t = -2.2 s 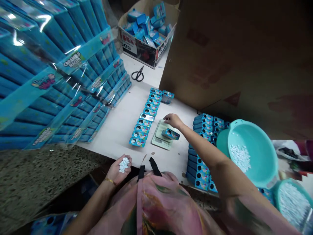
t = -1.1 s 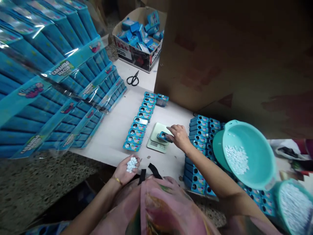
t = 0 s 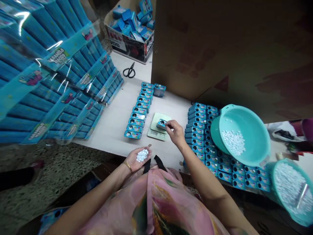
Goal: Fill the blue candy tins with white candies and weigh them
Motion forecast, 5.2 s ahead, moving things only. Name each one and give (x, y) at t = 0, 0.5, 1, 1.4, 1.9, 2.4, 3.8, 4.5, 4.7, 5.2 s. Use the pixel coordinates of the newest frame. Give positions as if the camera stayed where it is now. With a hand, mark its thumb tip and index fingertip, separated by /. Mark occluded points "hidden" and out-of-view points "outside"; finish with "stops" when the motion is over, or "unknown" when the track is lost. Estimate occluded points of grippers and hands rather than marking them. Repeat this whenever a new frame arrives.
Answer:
blue candy tin: (163, 125) (162, 126) (130, 143) stops
blue candy tin: (196, 169) (196, 169) (196, 169) (196, 169) (196, 169) (187, 167) (164, 125) (163, 125) (172, 124) (267, 142)
handful of white candies: (142, 155) (139, 154) (124, 154) (140, 151) (147, 150) (144, 151) (147, 152) (145, 142) (154, 132) (178, 130)
left hand: (144, 149)/(147, 148) (140, 146)/(142, 147) (124, 148)/(125, 148) (142, 145)/(144, 145) (149, 145)/(151, 144) (147, 145)/(149, 145) (151, 145)/(153, 144) (147, 135)/(150, 134) (155, 125)/(158, 123) (240, 114)/(242, 121)
right hand: (168, 127)/(165, 126) (166, 132)/(165, 124) (138, 148)/(134, 142) (225, 138)/(225, 132) (202, 159)/(202, 153) (193, 171)/(190, 168) (154, 151)/(150, 146) (167, 127)/(167, 121) (177, 129)/(177, 120) (272, 151)/(275, 140)

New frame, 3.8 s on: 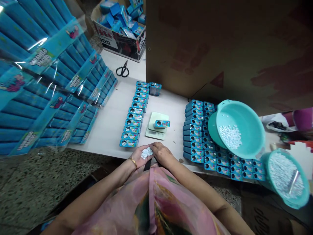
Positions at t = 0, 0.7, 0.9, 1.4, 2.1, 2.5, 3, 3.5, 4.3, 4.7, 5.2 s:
blue candy tin: (162, 124) (161, 124) (169, 124) (261, 136) (271, 131) (273, 133) (167, 122) (160, 124) stops
handful of white candies: (146, 153) (144, 143) (152, 132) (176, 129) (206, 126) (226, 124) (145, 151) (143, 158) (148, 158) (149, 150) (148, 139)
left hand: (150, 146)/(152, 144) (145, 136)/(148, 135) (152, 126)/(155, 124) (236, 110)/(238, 116) unknown
right hand: (153, 151)/(149, 147) (165, 127)/(164, 121) (175, 129)/(175, 120) (268, 145)/(270, 134) (257, 138)/(254, 128) (269, 139)/(280, 131) (170, 124)/(171, 119) (158, 156)/(154, 151) (153, 158)/(151, 155) (155, 152)/(151, 147) (160, 124)/(157, 122)

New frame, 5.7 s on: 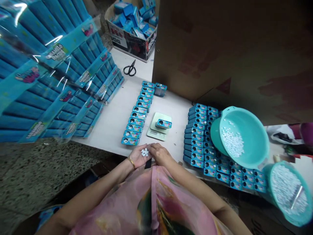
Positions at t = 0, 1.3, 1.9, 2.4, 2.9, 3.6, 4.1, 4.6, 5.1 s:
blue candy tin: (164, 124) (164, 124) (164, 124) (164, 124) (164, 124) (164, 124) (164, 124) (162, 111) (160, 93)
handful of white candies: (145, 152) (143, 157) (142, 154) (141, 154) (142, 159) (139, 159) (133, 158) stops
left hand: (148, 145)/(150, 144) (146, 148)/(150, 146) (145, 147)/(150, 146) (144, 148)/(149, 146) (146, 150)/(150, 149) (142, 151)/(148, 150) (136, 152)/(140, 150) (134, 151)/(137, 150) (135, 151)/(137, 150)
right hand: (149, 157)/(146, 149) (148, 160)/(144, 155) (162, 126)/(160, 124) (169, 126)/(166, 123) (147, 159)/(142, 156) (171, 127)/(170, 123) (168, 131)/(171, 120) (164, 113)/(163, 107) (184, 120)/(182, 114)

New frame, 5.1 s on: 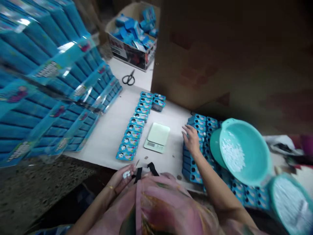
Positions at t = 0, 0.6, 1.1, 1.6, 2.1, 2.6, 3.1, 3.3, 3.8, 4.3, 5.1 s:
blue candy tin: (196, 179) (196, 179) (196, 182) (196, 179) (163, 151) (162, 139) stops
handful of white candies: (127, 174) (129, 169) (128, 176) (129, 175) (132, 177) (131, 177) (138, 176) (138, 176) (141, 173) (145, 163) (139, 178)
left hand: (132, 167)/(134, 165) (137, 162)/(138, 160) (135, 168)/(136, 166) (137, 169)/(139, 167) (140, 170)/(142, 168) (136, 169)/(140, 167) (141, 168)/(145, 166) (141, 167)/(147, 167) (145, 171)/(151, 158) (149, 161)/(154, 149) (142, 163)/(150, 163)
right hand: (183, 134)/(182, 128) (201, 188)/(195, 181) (199, 188)/(194, 180) (198, 185)/(195, 180) (172, 156)/(167, 154) (176, 147)/(175, 142) (145, 178)/(143, 172) (154, 171)/(151, 165) (150, 169)/(146, 164) (155, 159)/(152, 156) (143, 177)/(140, 175)

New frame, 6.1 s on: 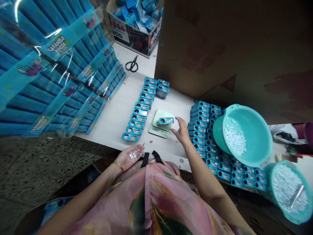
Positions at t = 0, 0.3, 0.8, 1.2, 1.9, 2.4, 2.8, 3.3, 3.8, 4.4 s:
blue candy tin: (166, 121) (165, 121) (159, 94) (161, 94) stops
blue candy tin: (199, 153) (198, 153) (197, 151) (196, 150) (162, 124) (166, 123) (166, 123) (166, 123) (164, 124) (164, 120)
handful of white candies: (133, 155) (133, 154) (132, 153) (139, 149) (136, 155) (136, 155) (136, 156) (136, 156) (151, 130) (144, 134)
left hand: (137, 148)/(140, 145) (137, 146)/(141, 144) (136, 145)/(139, 142) (143, 142)/(147, 141) (141, 147)/(146, 146) (140, 147)/(144, 146) (140, 148)/(145, 147) (140, 147)/(144, 145) (150, 123)/(154, 123) (145, 128)/(149, 127)
right hand: (173, 129)/(176, 118) (168, 126)/(168, 115) (164, 99)/(162, 93) (199, 150)/(198, 145) (165, 127)/(162, 126) (177, 140)/(174, 137) (175, 141)/(173, 138) (171, 130)/(176, 120) (164, 133)/(158, 126) (167, 123)/(168, 118)

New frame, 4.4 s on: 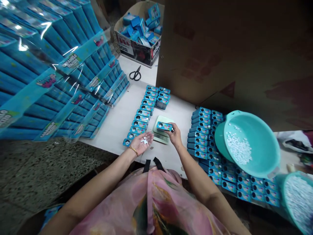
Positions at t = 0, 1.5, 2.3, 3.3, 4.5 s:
blue candy tin: (165, 127) (165, 127) (160, 133) (160, 107) (160, 107)
pale green digital scale: (162, 131) (162, 131) (162, 131) (162, 129) (170, 131)
handful of white candies: (145, 140) hidden (146, 139) (130, 158) hidden
right hand: (167, 129)/(168, 125) (167, 133)/(172, 124) (165, 137)/(163, 128) (152, 124)/(151, 125) (224, 189)/(218, 183)

